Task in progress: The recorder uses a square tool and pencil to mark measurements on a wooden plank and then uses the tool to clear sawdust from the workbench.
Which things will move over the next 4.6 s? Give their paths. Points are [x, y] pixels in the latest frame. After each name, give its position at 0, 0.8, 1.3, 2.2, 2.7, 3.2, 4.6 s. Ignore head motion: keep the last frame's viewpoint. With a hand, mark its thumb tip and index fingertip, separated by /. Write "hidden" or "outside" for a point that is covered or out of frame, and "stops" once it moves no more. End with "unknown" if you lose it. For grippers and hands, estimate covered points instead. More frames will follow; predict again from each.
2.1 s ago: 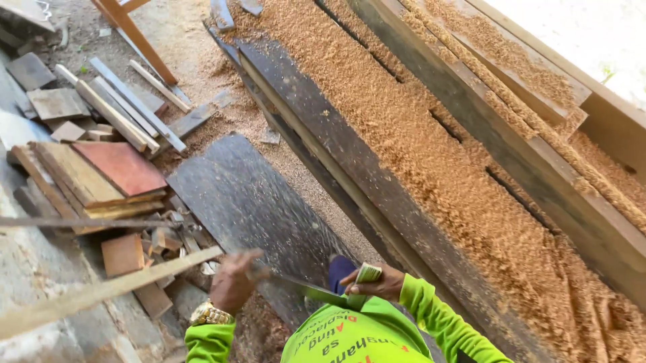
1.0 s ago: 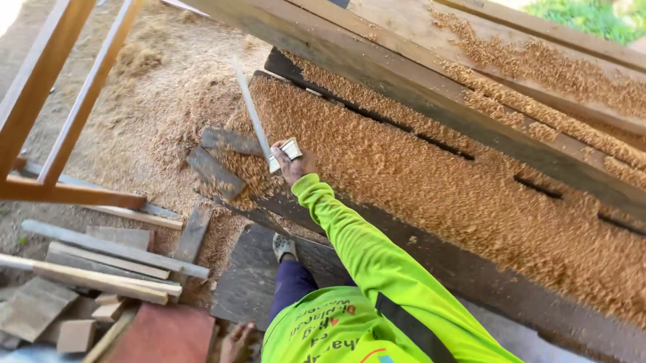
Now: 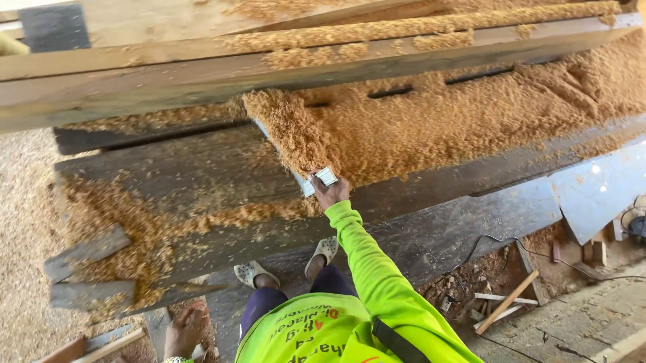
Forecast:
metal try square: [298, 173] [434, 161] [491, 145] [602, 111] outside outside [404, 207]
pile of sawdust: [313, 136] [421, 110] [483, 95] [579, 86] [613, 71] outside hidden
left hand: [203, 306]/[205, 301] [358, 169]/[324, 152] [427, 107]/[402, 87] [543, 88]/[520, 78] [565, 93]/[557, 77] outside [467, 298]/[463, 295]
right hand: [340, 174]/[325, 168] [464, 156]/[448, 149] [510, 139]/[497, 135] [603, 112]/[598, 107] outside/[643, 101] outside [429, 210]/[421, 212]

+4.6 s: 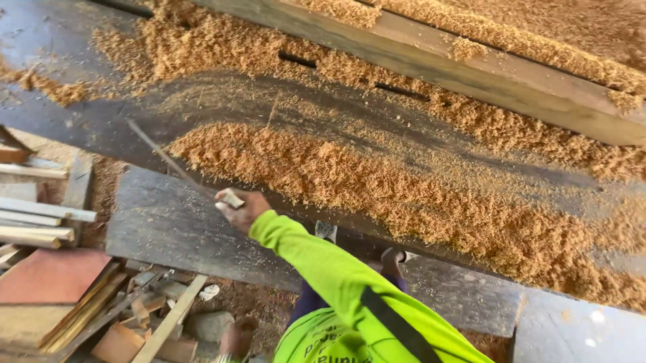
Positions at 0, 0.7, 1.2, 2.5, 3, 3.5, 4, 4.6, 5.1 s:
metal try square: [194, 179] [464, 204] outside [266, 138] [197, 59] [398, 149] [598, 218] outside outside
left hand: [254, 321]/[259, 317] [306, 259]/[311, 257] [371, 281]/[374, 281] [269, 238]/[272, 235] [202, 283]/[209, 283] [249, 220]/[257, 215] [324, 249]/[329, 246] [347, 245]/[353, 242] unknown
right hand: [229, 201]/[221, 198] [486, 244]/[485, 237] outside [297, 169]/[295, 161] [237, 77]/[224, 74] [432, 162]/[422, 152] [616, 241]/[621, 238] outside outside

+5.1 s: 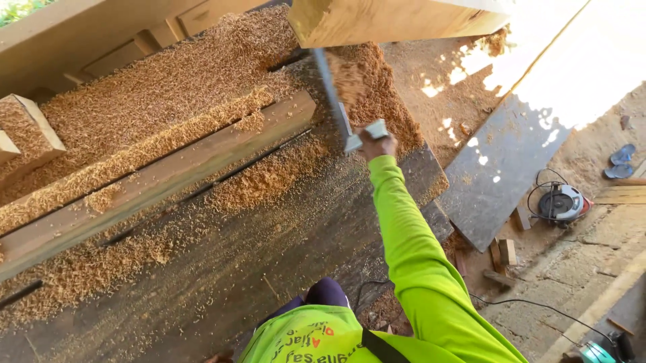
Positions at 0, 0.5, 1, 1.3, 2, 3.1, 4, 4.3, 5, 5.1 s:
metal try square: [341, 116] [411, 131] [272, 243] [252, 227] [440, 117] [322, 213] outside outside outside outside
right hand: [362, 130]/[362, 127] [430, 156]/[430, 149] [304, 257]/[300, 250] [287, 240]/[281, 233] [465, 133]/[456, 129] [362, 241]/[362, 234] [285, 335]/[276, 321] [273, 288]/[267, 276] [161, 362]/[162, 350] outside/[173, 353]

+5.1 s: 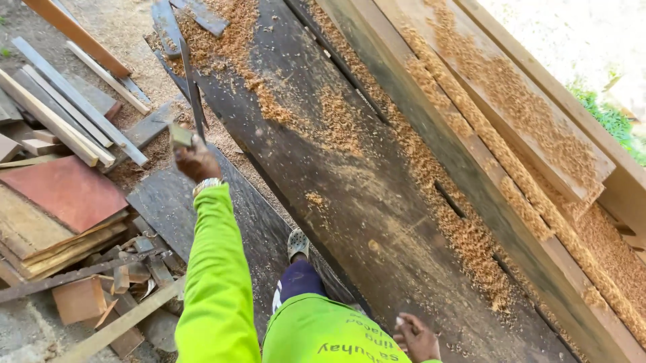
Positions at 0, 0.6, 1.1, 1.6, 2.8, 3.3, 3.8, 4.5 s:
metal try square: [194, 109] [168, 43] [174, 35] [222, 120] [297, 164] [313, 194] [195, 8] [221, 46]
left hand: [190, 135]/[177, 125] [168, 71]/[148, 64] [184, 67]/[167, 53] [213, 135]/[210, 131] [294, 188]/[295, 181] [313, 192]/[319, 188] [206, 36]/[191, 16] [221, 55]/[220, 41]
right hand: [401, 321]/[400, 314] [416, 327]/[417, 329] [414, 308]/[411, 305] [425, 305]/[423, 301] [449, 308]/[446, 306] [461, 299]/[456, 299] [396, 275]/[391, 278] [386, 247]/[384, 248]

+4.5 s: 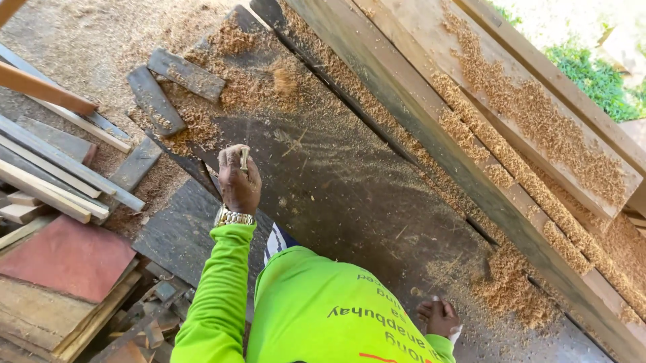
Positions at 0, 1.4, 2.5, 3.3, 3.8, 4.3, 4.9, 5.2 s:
metal try square: [245, 149] [272, 72] [278, 69] [396, 245] [414, 251] [415, 239] [417, 228] [508, 327]
left hand: [247, 157]/[245, 145] [275, 106]/[274, 91] [272, 99]/[278, 92] [388, 264]/[404, 251] [381, 273]/[417, 244] [371, 232]/[389, 223] [364, 262]/[379, 255] [392, 279]/[405, 272]
right hand: [436, 298]/[432, 296] [435, 300]/[432, 296] [419, 306]/[416, 302] [382, 273]/[409, 249] [391, 271]/[414, 253] [407, 279]/[413, 272] [416, 259]/[421, 251] [518, 362]/[521, 360]

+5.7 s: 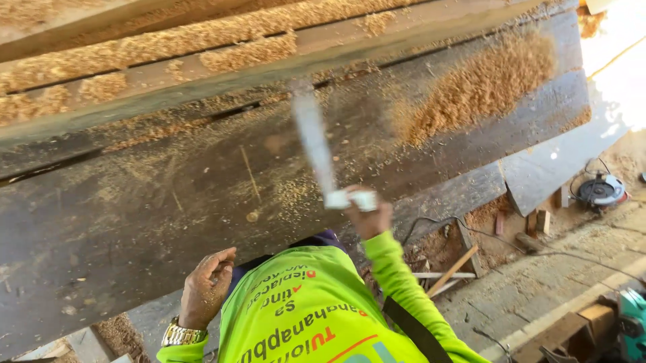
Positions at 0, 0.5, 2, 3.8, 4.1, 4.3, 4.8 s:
metal try square: [323, 166] [483, 157] [325, 220] [508, 156] outside [584, 72] outside
left hand: [229, 267]/[231, 250] [258, 254]/[263, 238] [278, 216]/[287, 205] unknown
right hand: [347, 201]/[349, 191] [501, 175]/[510, 179] [362, 233]/[362, 226] [550, 170]/[547, 169] outside [612, 97]/[609, 99] outside

